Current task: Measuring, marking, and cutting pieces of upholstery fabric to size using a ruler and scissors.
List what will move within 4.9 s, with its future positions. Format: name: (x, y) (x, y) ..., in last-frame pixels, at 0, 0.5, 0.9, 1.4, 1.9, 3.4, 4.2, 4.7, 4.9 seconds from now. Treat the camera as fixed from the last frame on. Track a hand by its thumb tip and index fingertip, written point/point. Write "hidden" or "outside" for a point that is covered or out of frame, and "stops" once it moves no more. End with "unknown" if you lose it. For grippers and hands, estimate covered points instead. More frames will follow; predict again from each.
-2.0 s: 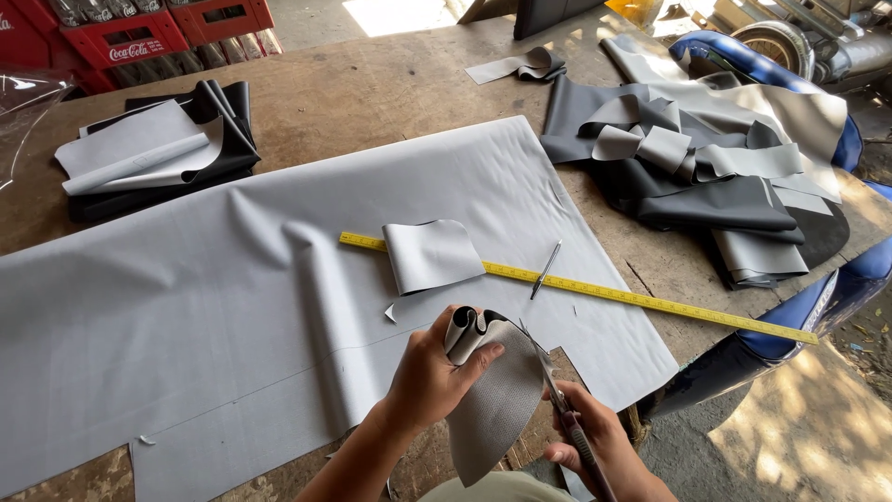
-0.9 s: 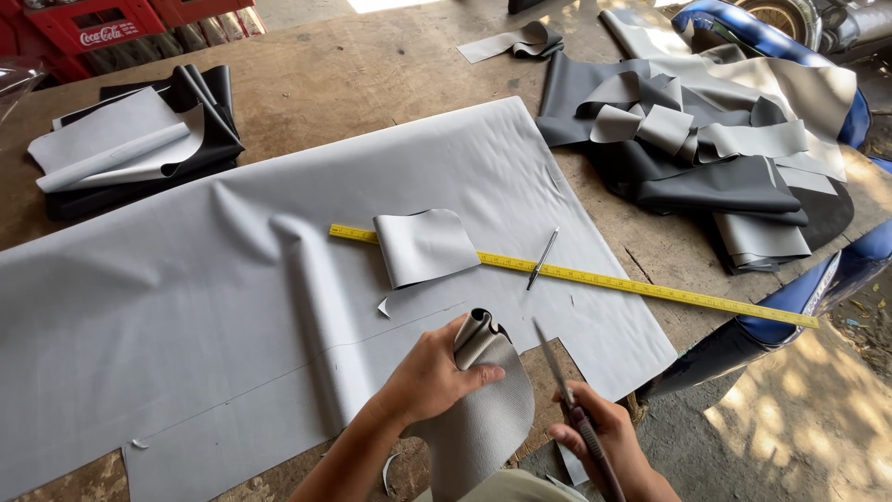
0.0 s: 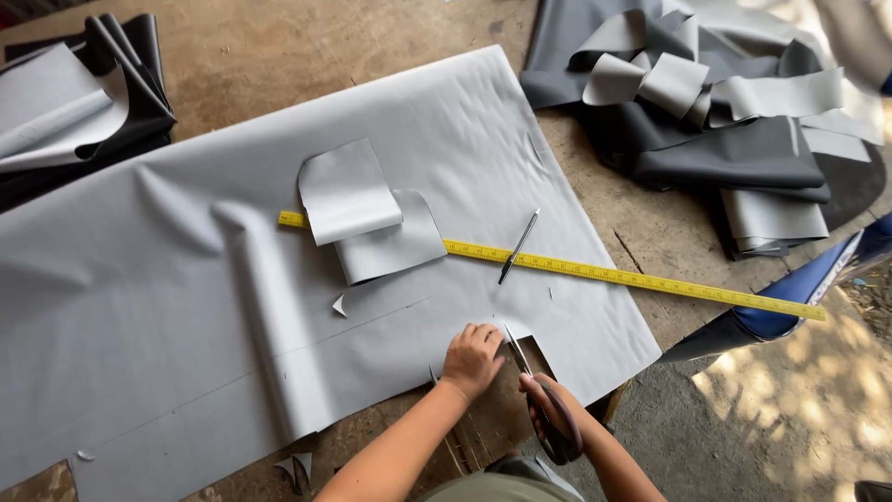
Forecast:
scissors with maroon handles: (535, 388) (531, 370) (518, 344) (507, 317) (517, 304) (496, 277) (450, 301) (424, 314) (399, 324)
left hand: (502, 359)/(503, 337) (500, 340)/(499, 342) (502, 335)/(498, 341) (491, 338)/(494, 336) (504, 308)/(473, 295) (508, 332)/(507, 307) (527, 338)/(525, 311) (533, 342)/(534, 315) (538, 345)/(540, 320)
right hand: (522, 375)/(519, 396) (515, 364)/(533, 388) (502, 336)/(517, 357) (490, 310)/(502, 328) (504, 302)/(511, 318) (498, 301)/(488, 290) (448, 329)/(446, 310) (415, 344)/(420, 324) (391, 354)/(398, 334)

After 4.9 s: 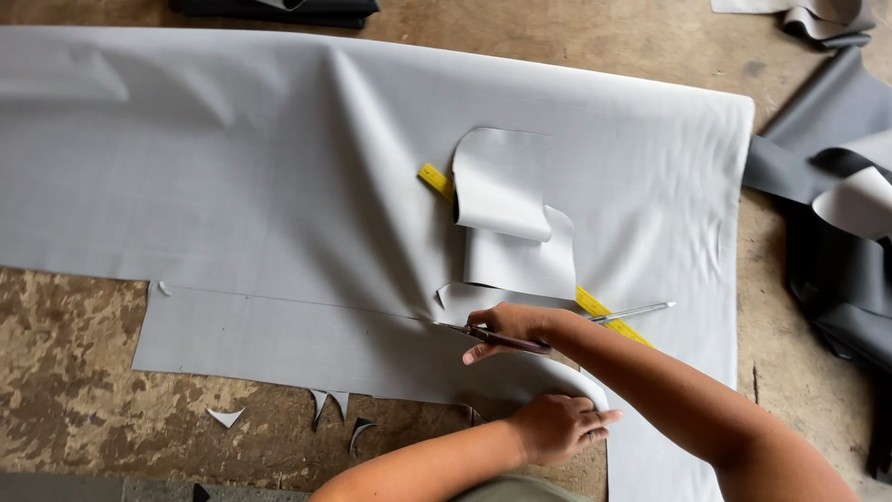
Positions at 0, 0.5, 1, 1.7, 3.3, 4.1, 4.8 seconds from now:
scissors with maroon handles: (485, 333) (441, 327) (414, 323) (356, 319) (43, 330) (426, 491) (356, 449)
large gray fabric sheet: (348, 209) (328, 210) (299, 187) stops
gray fabric strip: hidden hidden hidden hidden (141, 297) (229, 354) (203, 351)
left hand: (604, 435)/(619, 411) (608, 461)/(633, 439) (472, 415)/(484, 393) (404, 414)/(412, 371) (387, 486)/(403, 435) (343, 348)/(344, 325) (344, 390)/(349, 360)
right hand: (465, 362)/(475, 339) (416, 358)/(434, 333) (393, 348)/(421, 331) (335, 349)/(360, 329) (5, 368)/(60, 344) outside/(417, 493) (347, 440)/(347, 462)

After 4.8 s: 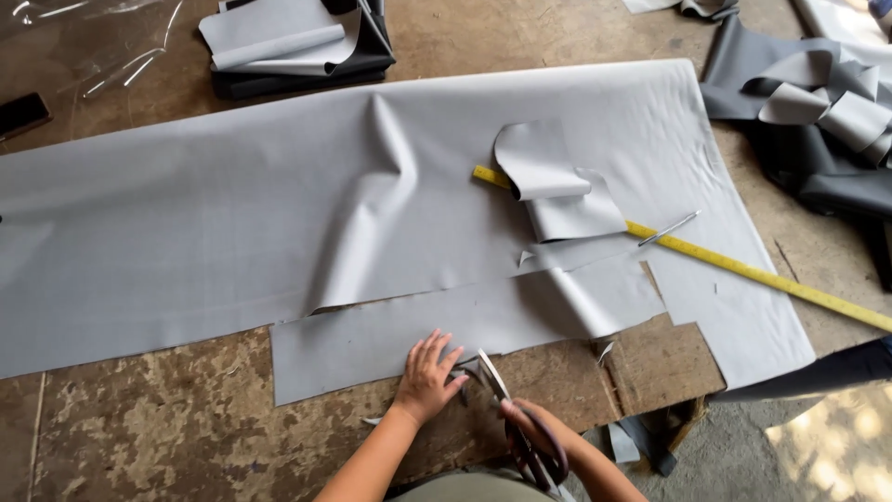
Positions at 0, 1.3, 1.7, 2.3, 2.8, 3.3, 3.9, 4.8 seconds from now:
scissors with maroon handles: (511, 409) (476, 420) (470, 414) (463, 391) (482, 367) (584, 311) (516, 344) (652, 347)
gray fabric strip: (374, 346) (333, 380) (333, 383) (318, 395) (342, 424) (515, 417) (473, 386) (476, 355)
left hand: (467, 376)/(461, 348) (441, 376)/(452, 372) (441, 379)/(450, 372) (436, 387)/(446, 382) (463, 396)/(473, 387) (539, 425)/(549, 381) (410, 347)/(455, 351) (445, 342)/(435, 349)
right hand: (502, 402)/(506, 425) (456, 406)/(468, 426) (449, 397)/(464, 419) (439, 373)/(451, 391) (456, 360)/(468, 372) (561, 332)/(543, 320) (501, 362)/(499, 338) (638, 340)/(632, 344)

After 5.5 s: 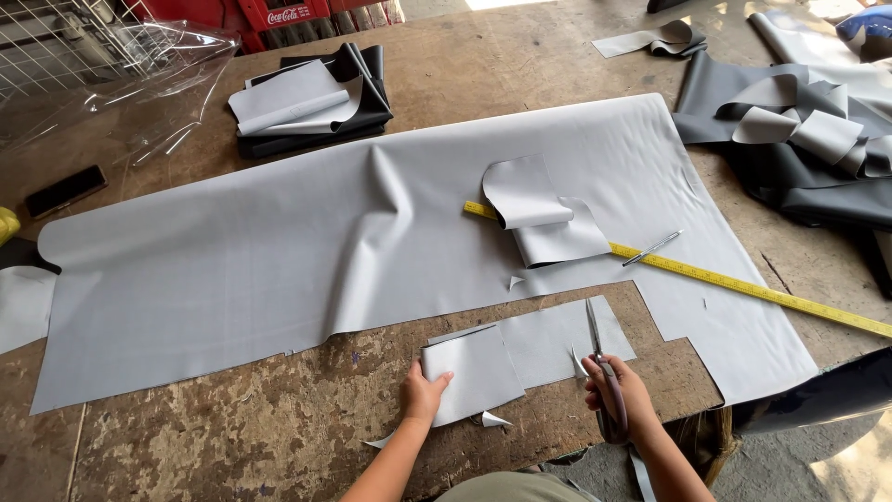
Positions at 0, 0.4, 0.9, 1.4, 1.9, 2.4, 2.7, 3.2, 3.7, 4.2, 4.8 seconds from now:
scissors with maroon handles: (601, 365) (583, 363) (588, 326) (594, 350) (658, 388) (596, 448) (565, 452) (548, 441) (536, 431) (544, 401) (649, 374)
gray fabric strip: (474, 372) (474, 373) (504, 385) (518, 405) (568, 413) (553, 398) (532, 396) (504, 394) (475, 383) (475, 386) (553, 317)
left hand: (450, 373)/(431, 364) (453, 370)/(443, 358) (474, 387)/(459, 362) (471, 350)/(491, 344) (557, 387)/(565, 390) (550, 388)/(539, 379) (525, 388)/(515, 372) (487, 394)/(483, 369) (461, 394)/(448, 366) (469, 388)/(474, 344) (558, 312)/(555, 287)
right hand: (584, 361)/(585, 363) (559, 365)/(567, 354) (564, 344)/(569, 313) (573, 380)/(570, 339) (617, 398)/(633, 359) (578, 471)/(587, 419) (537, 485)/(559, 420) (548, 454)/(526, 435) (539, 439)/(521, 435) (518, 426)/(527, 395) (622, 391)/(626, 383)

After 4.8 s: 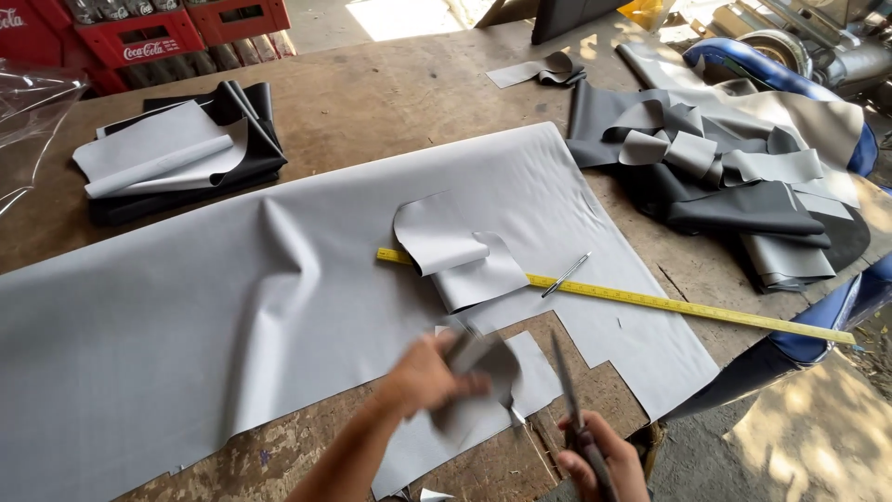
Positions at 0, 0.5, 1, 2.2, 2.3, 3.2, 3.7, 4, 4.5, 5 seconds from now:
scissors with maroon handles: (578, 430) (601, 422) hidden (604, 450) (604, 444) (623, 472) (596, 440) (589, 449) (624, 423) (541, 389)
gray fabric strip: (477, 379) (441, 295) stops
gray and black fabric strip: (467, 425) (466, 411) (420, 404) (431, 455) (463, 431) (455, 458) (493, 478) outside outside outside
left hand: (477, 386)/(472, 353) (397, 427)/(366, 412) (371, 373)/(370, 376) (421, 417)/(416, 406) (466, 443)/(467, 428) (419, 441)/(423, 431) (479, 497)/(502, 480) outside/(500, 487) (476, 465)/(485, 447) (394, 476)/(399, 459)
right hand: (555, 458)/(558, 440) (579, 426)/(580, 427) unknown

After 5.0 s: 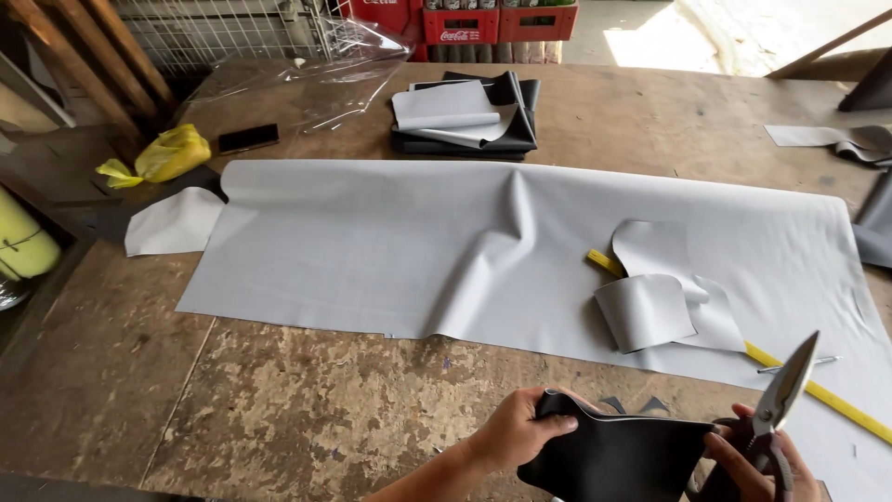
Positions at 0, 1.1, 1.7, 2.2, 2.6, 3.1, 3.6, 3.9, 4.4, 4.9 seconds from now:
scissors with maroon handles: (760, 432) (735, 418) (747, 435) (727, 439) (692, 438) (700, 435) (696, 433) (695, 433) (694, 437) (686, 440)
gray and black fabric strip: (616, 455) (589, 442) (589, 451) (577, 446) (577, 457) (591, 460) stops
left hand: (577, 423)/(584, 414) (545, 414)/(545, 404) (550, 425)/(553, 411) (536, 412)/(545, 406) (570, 455)/(566, 429) (573, 434)/(580, 418) (591, 452)/(580, 420) (591, 455)/(578, 420) (586, 450)/(579, 426) (579, 430)/(570, 424)
right hand: (710, 434)/(732, 412) (678, 424)/(709, 389) (686, 439)/(719, 401) (670, 444)/(697, 404) (645, 449)/(663, 408) (649, 441)/(674, 402) (647, 438)/(670, 404) (647, 437)/(667, 406) stops

